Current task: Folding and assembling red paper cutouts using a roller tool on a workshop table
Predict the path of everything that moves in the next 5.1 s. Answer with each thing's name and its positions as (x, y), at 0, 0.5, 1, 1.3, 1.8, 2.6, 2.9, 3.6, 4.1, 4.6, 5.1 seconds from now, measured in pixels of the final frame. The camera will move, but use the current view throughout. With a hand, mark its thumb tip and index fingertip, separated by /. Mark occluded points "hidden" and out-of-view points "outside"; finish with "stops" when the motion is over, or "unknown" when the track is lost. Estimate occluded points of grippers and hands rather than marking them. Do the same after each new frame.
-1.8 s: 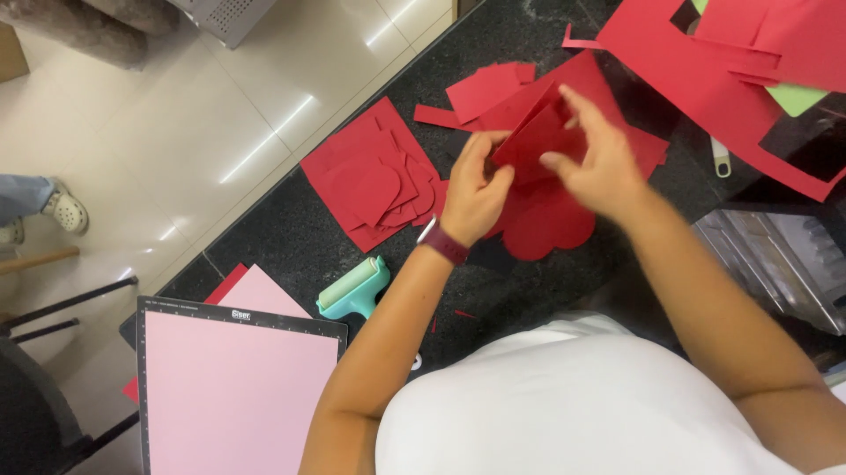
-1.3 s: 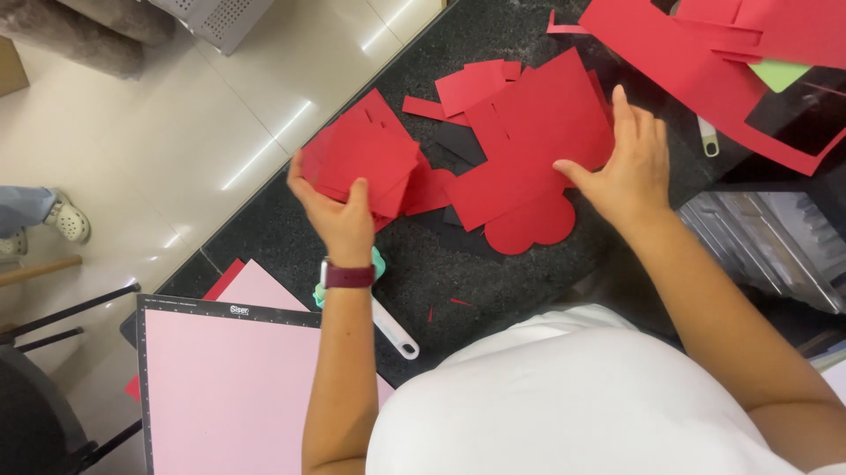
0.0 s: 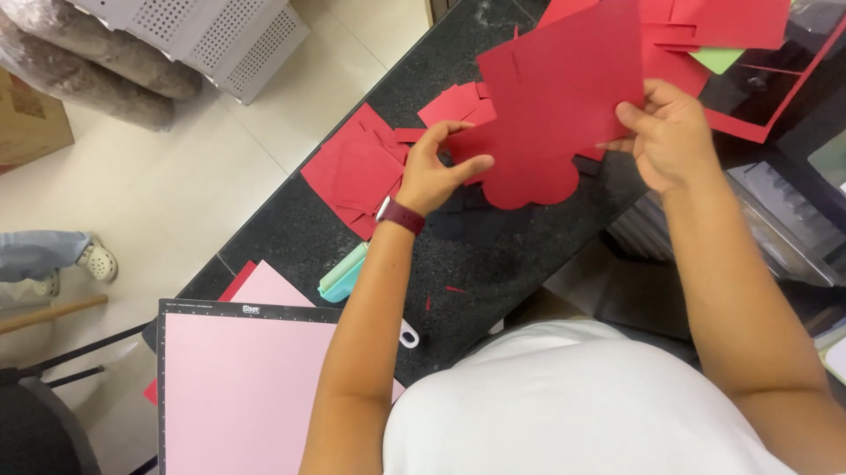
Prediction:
large red L-shaped paper cutout with slits: (562, 99) (513, 126) (567, 89) (491, 149) (430, 225) (380, 291) (374, 306) (359, 315) (359, 317) (369, 316) (359, 301)
left hand: (489, 158)/(474, 132) (466, 205)/(432, 174) (487, 206)/(438, 156) (429, 196)/(430, 177) (389, 252)/(390, 235) (424, 264)/(416, 248) (417, 273)/(410, 252) (411, 277)/(406, 252) (411, 279)/(404, 255) (411, 286)/(407, 264) (424, 288)/(408, 264)
right hand: (617, 106)/(618, 90) (582, 126)/(578, 107) (619, 118)/(628, 90) (573, 143)/(559, 125) (514, 199)/(496, 176) (460, 248)/(466, 210) (460, 255)/(462, 209) (474, 240)/(467, 208) (480, 237)/(469, 202) (482, 236)/(478, 194) (450, 272)/(457, 237)

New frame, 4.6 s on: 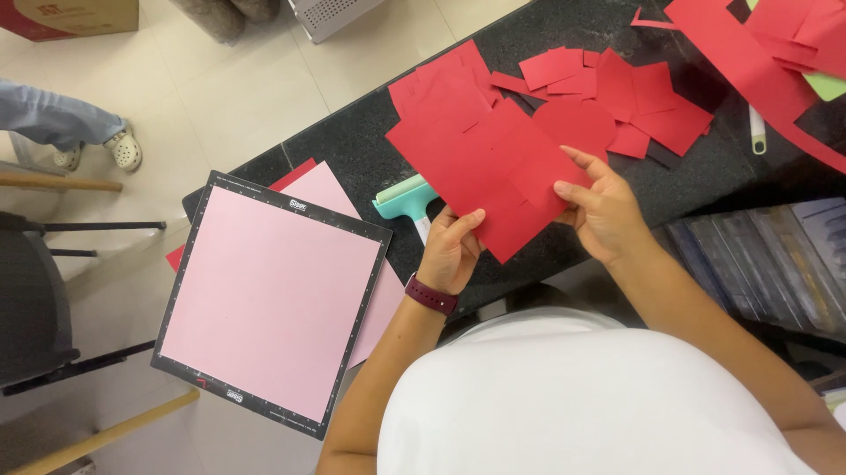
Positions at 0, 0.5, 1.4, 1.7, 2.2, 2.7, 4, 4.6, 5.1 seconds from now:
large red L-shaped paper cutout with slits: (489, 174) (483, 155) (495, 174) (492, 172) (497, 179) (504, 181) (451, 173) (481, 191) (487, 193)
left hand: (484, 205)/(483, 186) (492, 213)/(480, 189) (486, 198)/(491, 185) (484, 198)/(490, 183) (491, 204)/(495, 189) (492, 201)/(494, 189) (463, 175)/(484, 161) (489, 177)/(495, 158) (494, 180)/(503, 156)
right hand: (559, 184)/(565, 145) (520, 207)/(533, 179) (528, 201)/(515, 183) (533, 192)/(516, 182) (556, 166)/(539, 161) (556, 175)/(549, 174) (497, 218)/(476, 184) (493, 168)/(487, 166) (494, 174)/(494, 177)

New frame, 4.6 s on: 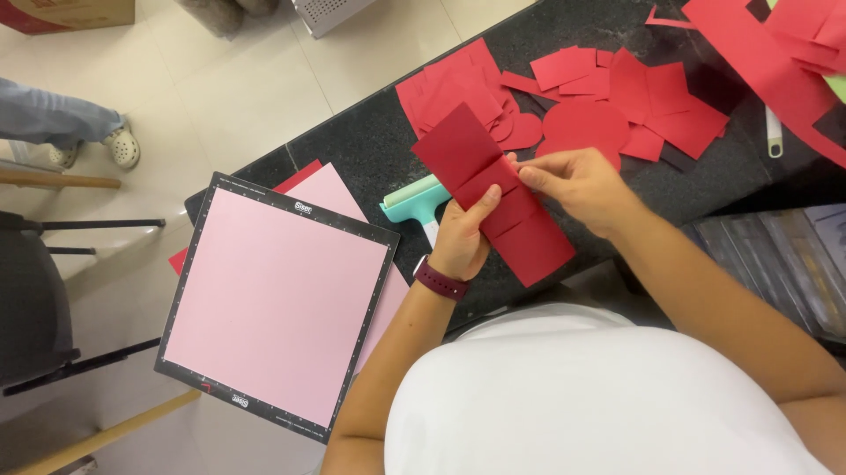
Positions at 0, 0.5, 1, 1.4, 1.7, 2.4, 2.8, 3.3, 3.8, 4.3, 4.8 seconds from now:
large red L-shaped paper cutout with slits: (496, 195) (501, 197) (517, 209) (518, 211) (505, 204) (466, 238) (369, 265) (429, 256) (440, 237) (463, 224) (464, 223)
teal roller with white handle: (426, 216) (426, 216) (426, 216) (426, 216) (426, 216) (426, 216) (430, 217) (611, 106) stops
left hand: (504, 181)/(510, 161) (509, 184)/(518, 159) (518, 188)/(526, 176) (515, 178)/(526, 181) (498, 178)/(509, 165) (461, 238)/(444, 214) (361, 268)/(303, 252) (420, 255)/(407, 230) (430, 238)/(422, 223) (469, 237)/(466, 212) (484, 235)/(470, 212)
right hand: (509, 172)/(502, 169) (508, 178)/(509, 180) (523, 179)/(527, 192) (519, 172)/(520, 186) (526, 199)/(525, 208) (498, 229)/(492, 236) (431, 262)/(420, 233) (601, 143)/(599, 113) (503, 273)/(496, 230) (496, 226)/(502, 226) (486, 212)/(490, 213)

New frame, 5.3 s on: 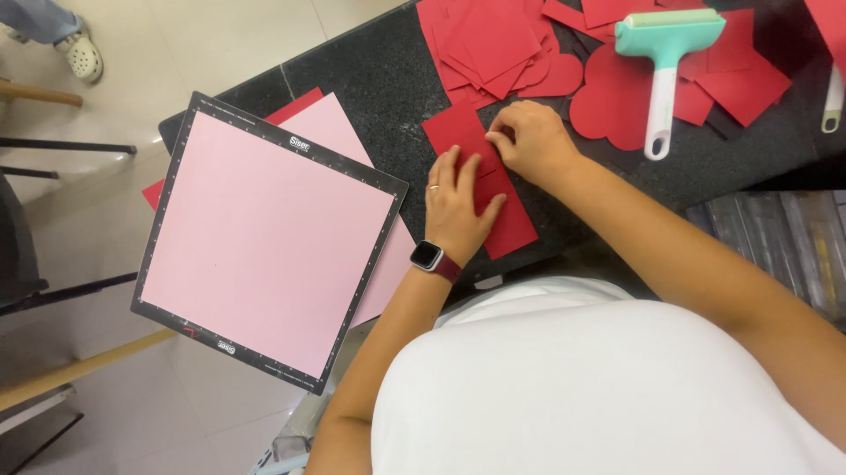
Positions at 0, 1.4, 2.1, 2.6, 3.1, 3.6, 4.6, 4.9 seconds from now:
large red L-shaped paper cutout with slits: (481, 178) (502, 164) (502, 165) (490, 158) (507, 182) (493, 196) (512, 208) (519, 188)
left hand: (501, 195)/(476, 156) (533, 214)/(467, 130) (475, 159)/(498, 153) (474, 154)/(416, 110) (559, 234)/(470, 103) (394, 219)/(452, 97) (367, 151)/(417, 129) (404, 174)/(433, 166)
right hand: (492, 135)/(495, 131) (512, 196)/(491, 171) (511, 171)/(518, 132) (526, 165)/(527, 123) (528, 183)/(520, 127) (576, 101)/(577, 75) (611, 203)/(610, 177) (607, 168)/(611, 160)

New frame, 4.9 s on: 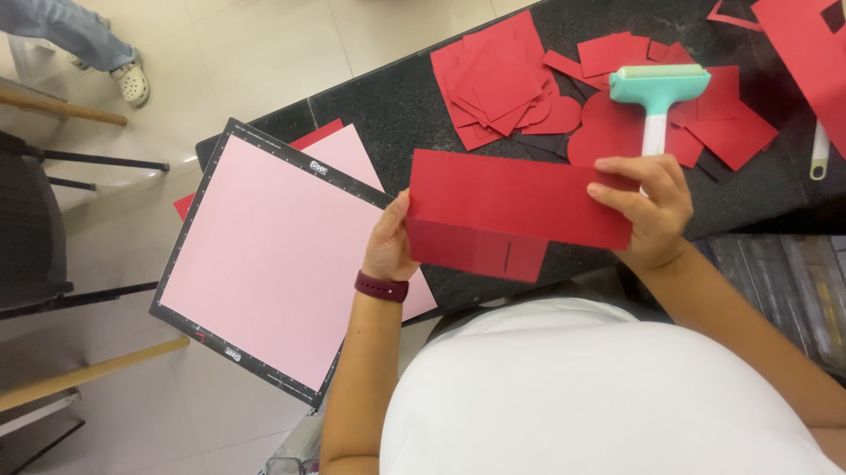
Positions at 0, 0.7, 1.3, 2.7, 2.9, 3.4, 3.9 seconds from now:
large red L-shaped paper cutout with slits: (509, 211) (512, 179) (502, 155) (500, 199) (504, 211) (523, 231) (520, 235)
left hand: (405, 195)/(433, 189) (437, 211)/(430, 190) (481, 223)/(459, 182) (515, 225)/(467, 158) (505, 229)/(493, 190) (479, 253)/(440, 213) (498, 273)/(485, 225)
right hand: (587, 196)/(592, 189) (629, 145)/(617, 120) (483, 217)/(503, 145) (519, 218)/(515, 195) (527, 221)/(526, 199) (558, 231)/(560, 211) (540, 262)/(548, 205)

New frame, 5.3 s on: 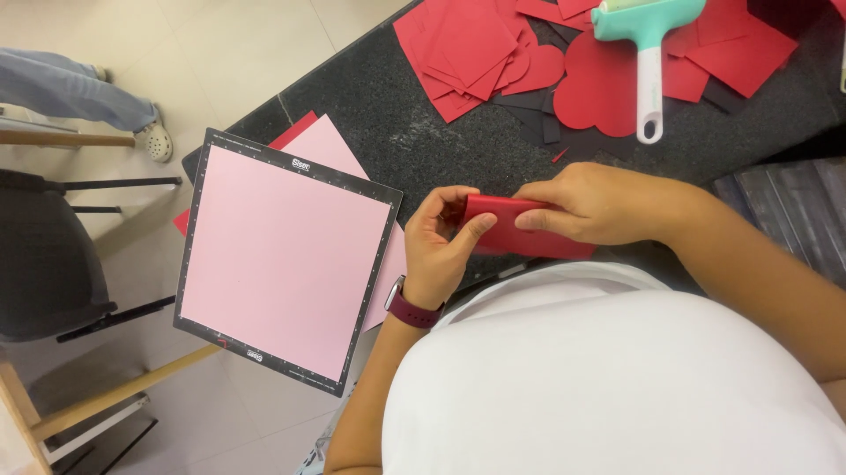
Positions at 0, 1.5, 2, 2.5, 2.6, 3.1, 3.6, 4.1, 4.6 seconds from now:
large red L-shaped paper cutout with slits: (518, 227) (502, 195) (508, 198) (502, 202) (501, 204) (496, 203) (498, 195) (496, 184) (536, 169)
teal roller with white handle: (649, 45) (649, 45) (553, 164) (497, 156) (486, 153) (502, 165) (606, 144) (652, 49) (652, 49)
left hand: (497, 217)/(479, 193) (468, 167)/(468, 159) (470, 165)/(476, 166) (471, 200)/(461, 198) (471, 203)/(460, 200) (473, 209)/(453, 204) (485, 219)/(443, 172) (464, 201)/(473, 171) (478, 199)/(486, 155)
right hand: (523, 218)/(509, 209) (580, 83)/(591, 46) (584, 192)/(538, 154) (528, 173)/(495, 143) (515, 166)/(482, 136) (516, 175)/(495, 147) (617, 169)/(602, 118) (503, 220)/(508, 131) (554, 125)/(550, 135)

